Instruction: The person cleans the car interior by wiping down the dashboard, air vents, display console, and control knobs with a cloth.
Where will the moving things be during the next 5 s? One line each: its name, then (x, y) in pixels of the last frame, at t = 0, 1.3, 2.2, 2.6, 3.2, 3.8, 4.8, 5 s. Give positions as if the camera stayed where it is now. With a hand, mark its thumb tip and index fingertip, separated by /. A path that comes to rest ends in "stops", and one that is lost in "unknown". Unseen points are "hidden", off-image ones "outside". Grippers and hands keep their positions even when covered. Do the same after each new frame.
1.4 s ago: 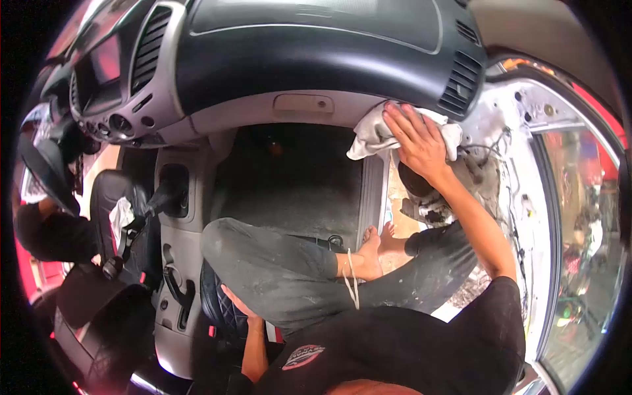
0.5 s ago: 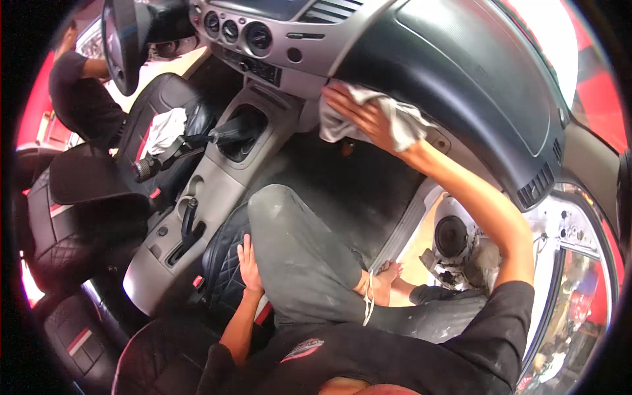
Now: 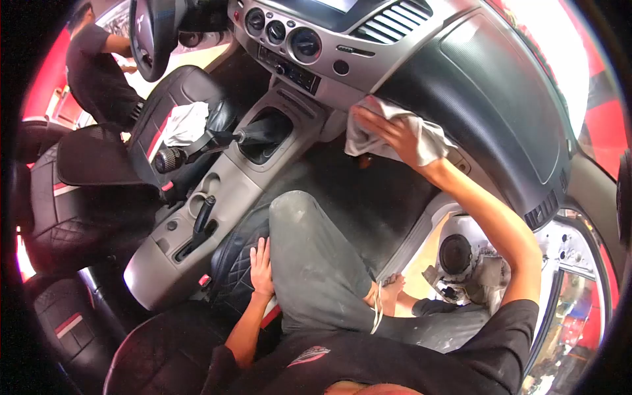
white cleaning cloth: (395, 131) (406, 151) (439, 177) (481, 229) (442, 251) (444, 250) (433, 198) (414, 165)
left hand: (282, 264)/(277, 245) (281, 267)/(274, 249) (249, 214)/(254, 217) (369, 120)/(365, 119) (378, 118)/(375, 115) (355, 104)/(349, 106) (419, 185)/(431, 167) (407, 140)/(414, 116)
right hand: (385, 132)/(358, 110) (407, 141)/(377, 122) (438, 176)/(430, 153) (479, 228)/(489, 211) (447, 258)/(452, 242) (447, 258)/(455, 244) (435, 223)/(444, 181) (448, 255)/(452, 234)

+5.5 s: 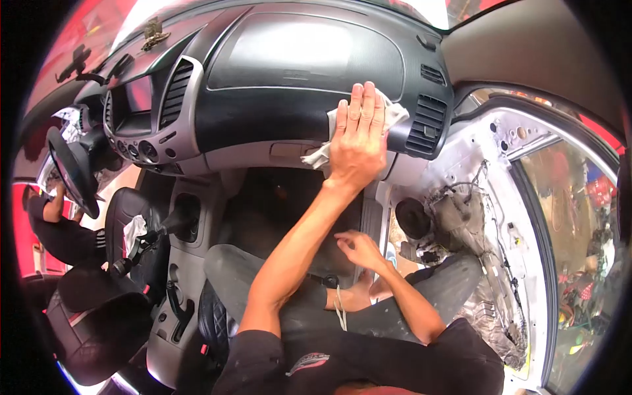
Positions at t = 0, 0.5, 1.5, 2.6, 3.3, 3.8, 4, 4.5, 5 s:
white cleaning cloth: (355, 126) (339, 102) (193, 129) (161, 128) (154, 112) (155, 110) (160, 115) (176, 116) (181, 109)
left hand: (375, 133)/(371, 95) (383, 88)/(373, 62) (197, 109)/(178, 92) (153, 100)/(145, 104) (163, 68)/(163, 69) (163, 65)/(167, 58) (171, 69)/(178, 58) (174, 81)/(180, 60) (180, 69)/(177, 65)
right hand: (341, 244)/(339, 237) (361, 205)/(359, 207) (360, 248)/(359, 232) (350, 255)/(351, 243) (346, 258)/(345, 247) (349, 252)/(349, 241) (349, 252)/(350, 240) (347, 258)/(346, 245) (349, 257)/(347, 245)

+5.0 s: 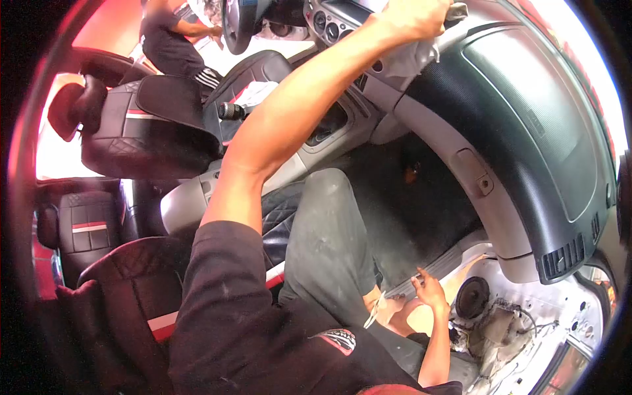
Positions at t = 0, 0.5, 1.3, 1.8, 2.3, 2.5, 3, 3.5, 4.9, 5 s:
white cleaning cloth: (420, 41) (422, 50) (426, 50) (428, 45) (408, 38) (417, 42) (424, 44) (412, 42) (408, 42) (403, 54)
left hand: (448, 12)/(444, 6) (454, 11)/(450, 11) (445, 13)/(451, 7) (449, 13)/(454, 10) (425, 2)/outside (439, 25)/(446, 15) (443, 22)/(453, 17) (423, 29)/(437, 23) (425, 34)/(438, 27) (415, 25)/(426, 19)

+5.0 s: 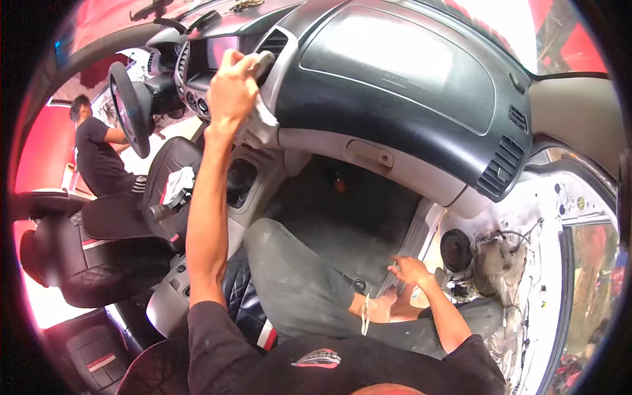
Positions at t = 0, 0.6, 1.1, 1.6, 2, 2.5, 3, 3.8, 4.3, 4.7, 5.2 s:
white cleaning cloth: (255, 99) (257, 100) (255, 98) (242, 92) (254, 79) (253, 88) (287, 114) (348, 110) (335, 95) (341, 91) (423, 106)
left hand: (252, 69)/(259, 57) (248, 79)/(255, 67) (250, 83)/(257, 65) (240, 69)/(244, 55) (254, 49)/(259, 37) (245, 66)/(253, 48) (281, 95)/(281, 78) (353, 83)/(349, 65) (337, 71)/(327, 56) (344, 66)/(338, 56) (441, 71)/(435, 58)
right hand: (389, 269)/(393, 256) (389, 268)/(393, 255) (390, 269)/(394, 257) (388, 268)/(393, 256) (388, 269)/(392, 259) (387, 270)/(392, 257) (385, 270)/(389, 257) (377, 272)/(380, 258) (379, 267)/(380, 251) (381, 278)/(383, 264) (454, 179)/(451, 178)

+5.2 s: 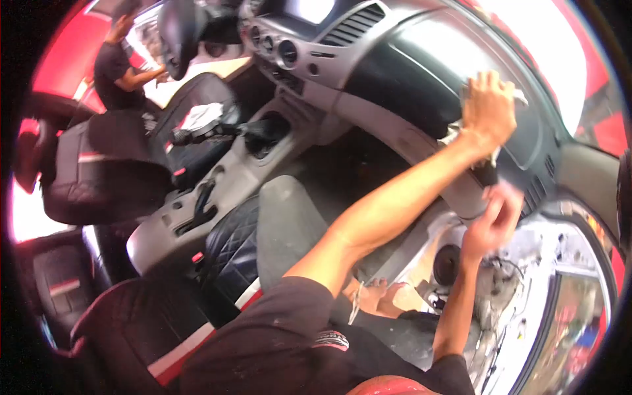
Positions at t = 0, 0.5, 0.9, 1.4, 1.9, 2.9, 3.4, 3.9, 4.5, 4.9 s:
white cleaning cloth: (482, 124) (483, 101) (454, 64) (439, 16) (484, 127) (492, 180) (430, 116) (479, 178) (419, 149) (423, 163)
left hand: (507, 102)/(505, 90) (476, 62)/(472, 46) (385, 157)/(390, 155) (386, 174)/(388, 173) (393, 185)/(393, 183) (384, 205)/(385, 200) (372, 219)/(372, 213) (379, 219)/(379, 211) (372, 222)/(372, 214) (388, 214)/(388, 207)
right hand: (496, 194)/(494, 192) (530, 84)/(530, 76) (448, 46)/(467, 37) (440, 2)/outside (471, 107)/(493, 93) (484, 180)/(506, 168) (422, 117)/(433, 103) (501, 145)/(514, 134) (422, 157)/(403, 134) (424, 181)/(417, 158)

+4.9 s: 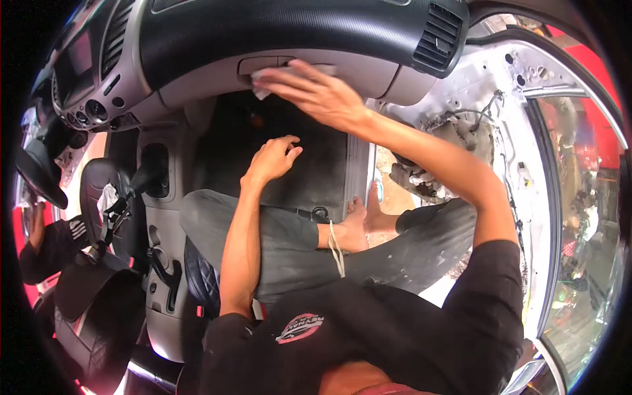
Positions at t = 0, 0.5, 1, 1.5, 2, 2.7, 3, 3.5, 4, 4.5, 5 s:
white cleaning cloth: (286, 79) (304, 80) (389, 86) (396, 112) (380, 102) (429, 64) (444, 58) (438, 77) (442, 65) (445, 78) (457, 75)
left hand: (299, 150)/(296, 142) (295, 160)/(293, 150) (298, 158)/(295, 148) (295, 170)/(290, 161) (295, 172)/(290, 166) (292, 176)/(287, 170) (296, 175)/(292, 169) (299, 171)/(294, 163) (300, 173)/(296, 165) (301, 175)/(297, 166) (321, 159)/(323, 156)
right hand: (302, 95)/(275, 80) (313, 91)/(285, 80) (378, 105)/(378, 101) (425, 102)/(414, 92) (401, 80)/(394, 72) (433, 55)/(432, 50) (449, 52)/(447, 44) (444, 61)/(444, 50) (448, 53)/(447, 41) (454, 56)/(453, 48) (469, 56)/(466, 46)

